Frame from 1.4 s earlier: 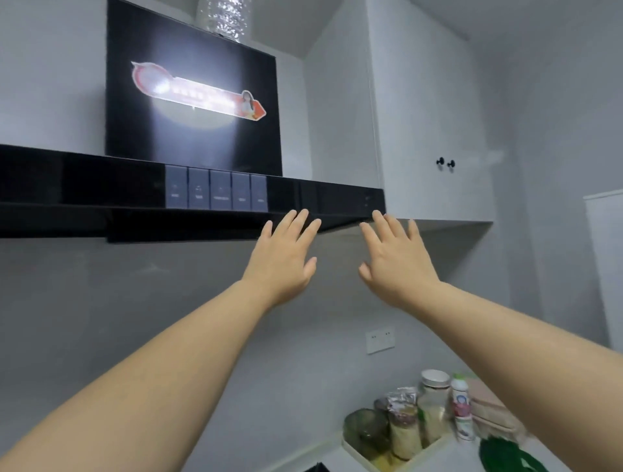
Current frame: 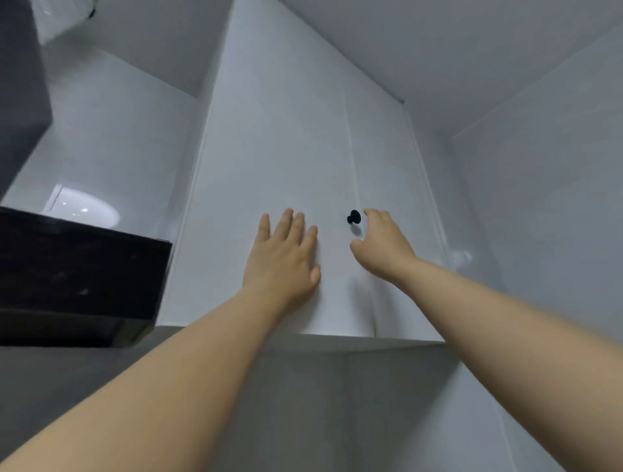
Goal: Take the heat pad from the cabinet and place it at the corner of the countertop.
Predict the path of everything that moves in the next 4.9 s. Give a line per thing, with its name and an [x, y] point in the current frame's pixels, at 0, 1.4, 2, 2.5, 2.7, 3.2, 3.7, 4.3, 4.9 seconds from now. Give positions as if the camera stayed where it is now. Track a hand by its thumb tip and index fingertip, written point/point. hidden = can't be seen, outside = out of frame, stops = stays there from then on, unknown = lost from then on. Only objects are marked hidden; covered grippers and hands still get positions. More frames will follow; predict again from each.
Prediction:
white cabinet door with black knob: [277, 175] [328, 88] outside outside [183, 129] stops
wire whisk with wooden handle: hidden hidden [288, 289] [288, 289] [288, 289] [288, 289] [288, 289] [288, 289] [322, 287]
left hand: [317, 257]/[314, 215] [304, 287]/[333, 197] [234, 263]/[235, 115] [217, 291]/[201, 254] [239, 396]/[237, 401] [273, 319]/[278, 309] [261, 296]/[250, 314] [264, 304]/[256, 312] [267, 303]/[256, 310]
right hand: [360, 238]/[362, 213] [412, 88]/[403, 89] [396, 3]/[386, 41] [367, 210]/[338, 219] [366, 260]/[342, 270] [339, 302]/[326, 307] [321, 308]/[320, 329] [308, 304]/[307, 321] [258, 290]/[275, 296]

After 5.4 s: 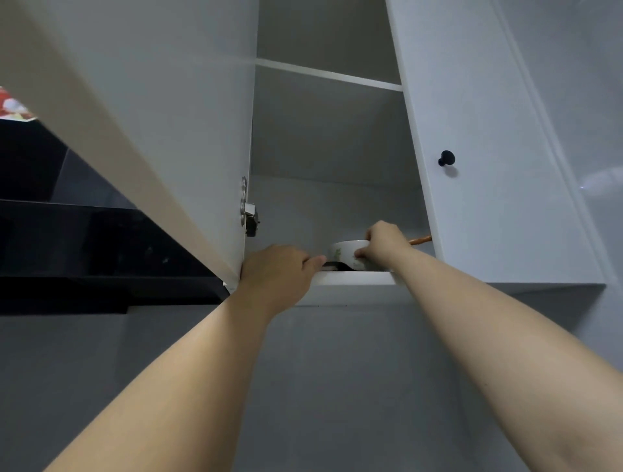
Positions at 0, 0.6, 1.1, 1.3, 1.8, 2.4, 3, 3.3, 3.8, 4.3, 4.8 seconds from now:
white cabinet door with black knob: [492, 126] [492, 126] [492, 126] [492, 126] [492, 126] [492, 126] [492, 126] [492, 126] [492, 126] [492, 126] [483, 105]
round black heat pad with two handles: [331, 266] [329, 266] [329, 267] [330, 266] [330, 266] [329, 265] [346, 265] [353, 262] [353, 259] [354, 259] [346, 259]
white bowl with leaf pattern: [353, 255] [386, 259] [389, 263] [396, 262] [414, 261] [438, 260] stops
left hand: [321, 249]/[303, 272] [318, 249]/[302, 272] [318, 248]/[306, 269] [318, 248]/[305, 269] [318, 249]/[305, 269] [310, 259]/[315, 263] [323, 262]/[321, 253] [309, 252]/[306, 261] [308, 236]/[307, 251] [291, 243]/[314, 245] [338, 237]/[358, 280]
right hand: [352, 253]/[368, 253] [398, 254]/[401, 249] [399, 253]/[400, 238] [394, 256]/[390, 255] [380, 246]/[379, 253] [369, 267]/[345, 265] [392, 250]/[384, 261] [413, 245]/[399, 250] [404, 251]/[409, 250] [417, 236]/[410, 244] [465, 252]/[448, 211]

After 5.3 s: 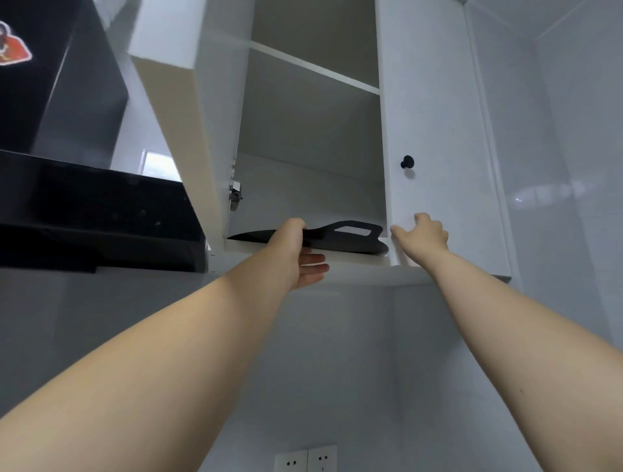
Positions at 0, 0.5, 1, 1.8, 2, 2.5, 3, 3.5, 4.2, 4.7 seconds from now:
white cabinet door with black knob: [438, 126] [438, 125] [451, 119] [469, 103] [468, 103] [474, 110] [493, 116] [490, 118] [463, 131] [493, 154]
round black heat pad with two handles: [311, 239] [311, 239] [312, 240] [337, 234] [334, 238] [361, 263] [459, 394] [406, 384] [330, 353] [306, 401]
left hand: [309, 233]/[319, 252] [305, 233]/[318, 250] [303, 237]/[321, 242] [334, 235]/[354, 233] [332, 240]/[358, 235] [320, 271]/[343, 264] [361, 353]/[383, 358] [329, 348]/[365, 356] [275, 326]/[308, 330] [257, 390]/[293, 382]
right hand: [395, 225]/[419, 214] [385, 236]/[413, 213] [415, 223]/[432, 211] [445, 227]/[453, 219] [439, 226]/[451, 208] [429, 226]/[445, 221] [442, 217]/[451, 223] [429, 223]/[444, 220] [391, 243]/[417, 230] [394, 325]/[418, 315]

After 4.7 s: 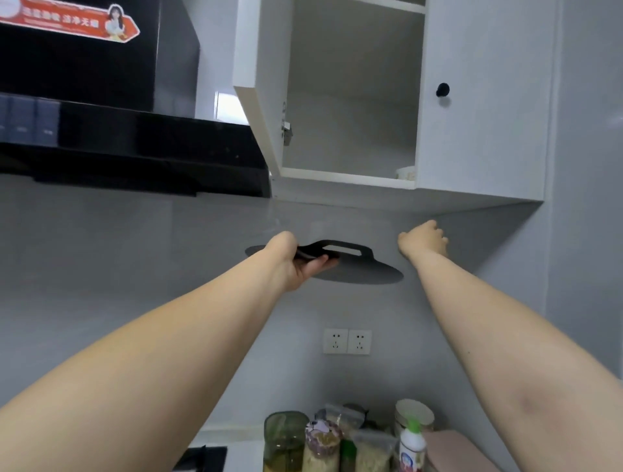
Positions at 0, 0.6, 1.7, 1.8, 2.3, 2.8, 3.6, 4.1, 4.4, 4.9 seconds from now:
round black heat pad with two handles: [329, 265] [200, 296] outside outside outside outside outside outside outside outside
left hand: [300, 255]/[321, 254] [142, 300]/[169, 292] outside outside outside outside outside outside outside outside
right hand: [408, 235]/[432, 229] [282, 309]/[279, 314] outside outside outside outside outside outside outside outside

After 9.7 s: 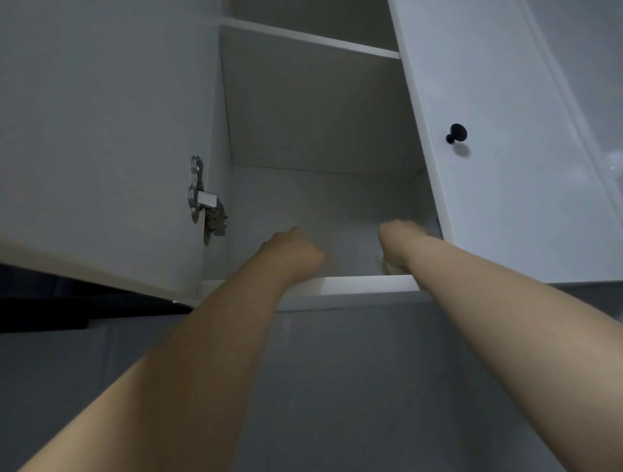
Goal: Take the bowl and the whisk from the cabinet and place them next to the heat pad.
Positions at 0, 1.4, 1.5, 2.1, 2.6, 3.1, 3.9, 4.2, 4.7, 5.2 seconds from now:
white bowl with leaf pattern: [394, 267] [341, 259] [342, 259] [335, 259] [332, 260] [334, 262] [331, 248] [334, 219] [347, 203] [455, 214]
wire whisk with wooden handle: hidden [369, 250] [369, 251] [370, 255] [371, 254] [370, 252] [377, 229] [396, 209] [437, 184] outside
left hand: [316, 251]/[300, 236] [322, 263]/[313, 223] [323, 263]/[313, 221] [319, 270]/[297, 233] [292, 227]/[283, 242] [318, 249]/[316, 259] [309, 246]/[315, 249] [314, 225]/[319, 216] [304, 201]/[311, 202] [382, 145]/[387, 180]
right hand: [396, 249]/[391, 243] [383, 227]/[382, 207] [382, 228]/[376, 204] [370, 245]/[351, 233] [376, 244]/[383, 227] [359, 217]/[359, 214] [353, 221]/[356, 207] [373, 198]/[372, 181] [409, 173]/[409, 148] [584, 157]/outside

